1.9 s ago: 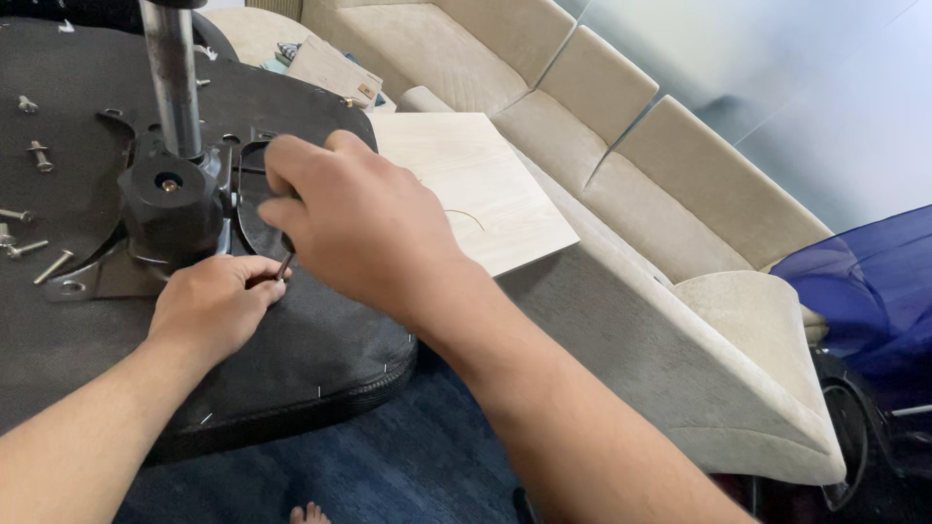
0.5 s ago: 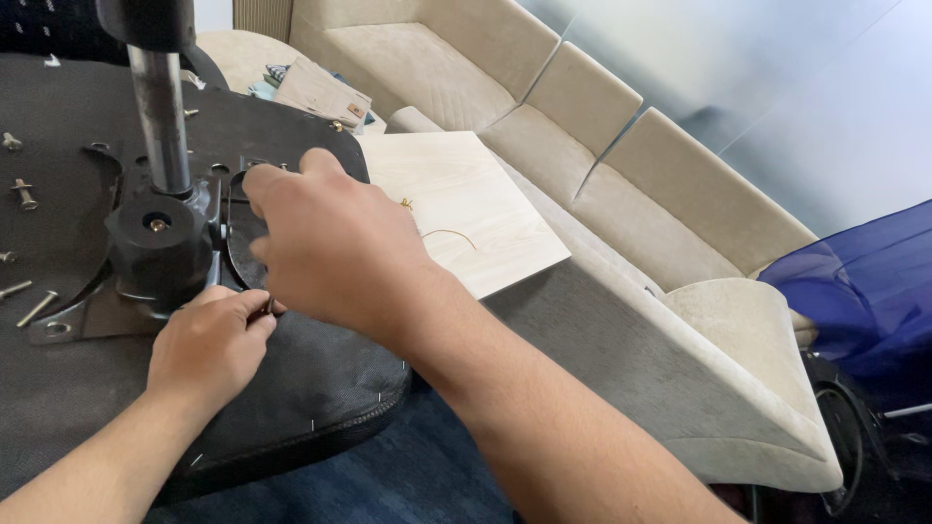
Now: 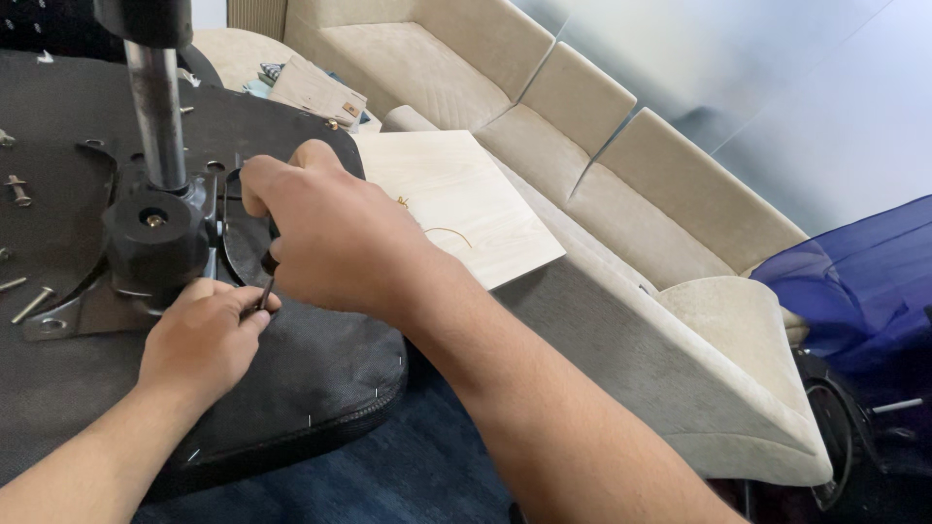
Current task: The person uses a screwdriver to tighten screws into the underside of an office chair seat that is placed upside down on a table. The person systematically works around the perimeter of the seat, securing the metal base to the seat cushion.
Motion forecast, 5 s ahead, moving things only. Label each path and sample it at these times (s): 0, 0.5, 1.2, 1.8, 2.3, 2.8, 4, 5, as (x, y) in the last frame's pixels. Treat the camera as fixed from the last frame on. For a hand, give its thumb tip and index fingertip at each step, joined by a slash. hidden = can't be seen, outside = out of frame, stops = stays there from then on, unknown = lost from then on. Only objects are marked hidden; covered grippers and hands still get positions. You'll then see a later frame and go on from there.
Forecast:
black-handled screwdriver: (272, 262) (269, 271) (265, 273) (262, 274) (263, 249) (259, 292) (262, 292) (278, 253)
right hand: (273, 241)/(272, 211) (256, 248)/(260, 215) (208, 227)/(204, 195) (227, 206)/(244, 189) (240, 205)/(255, 177) (233, 215)/(227, 183) (210, 213)/(220, 186) (269, 225)/(272, 180)

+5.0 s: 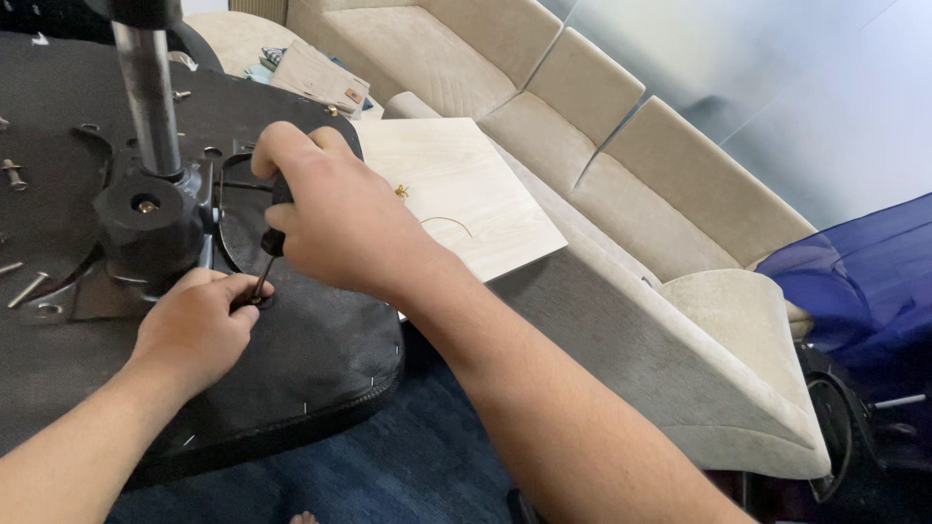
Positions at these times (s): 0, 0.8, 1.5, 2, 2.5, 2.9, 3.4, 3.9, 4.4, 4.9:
black-handled screwdriver: (274, 240) (254, 290) (248, 277) (245, 264) (250, 271) (256, 237) (245, 280) (264, 257) (280, 237) (270, 246)
right hand: (265, 213)/(267, 166) (211, 209)/(210, 163) (178, 186)/(199, 160) (185, 182)/(196, 145) (204, 192)/(194, 145) (233, 201)/(237, 145) (202, 205)/(202, 173) (167, 210)/(163, 173) (265, 202)/(306, 184) (254, 213)/(297, 194)

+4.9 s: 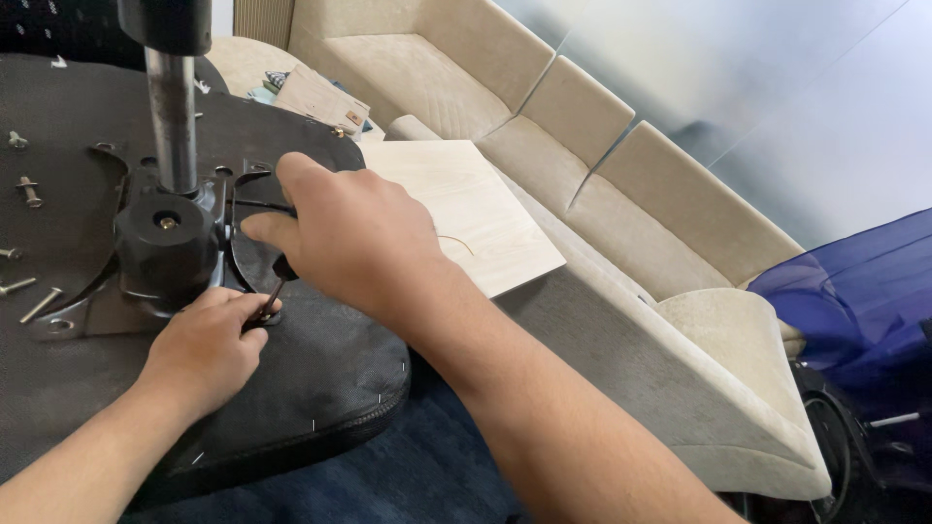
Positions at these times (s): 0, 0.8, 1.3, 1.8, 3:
right hand: (272, 234)/(312, 216) (269, 224)/(282, 215) (278, 219)/(302, 205) (265, 223)/(284, 206) (253, 217)/(274, 197)

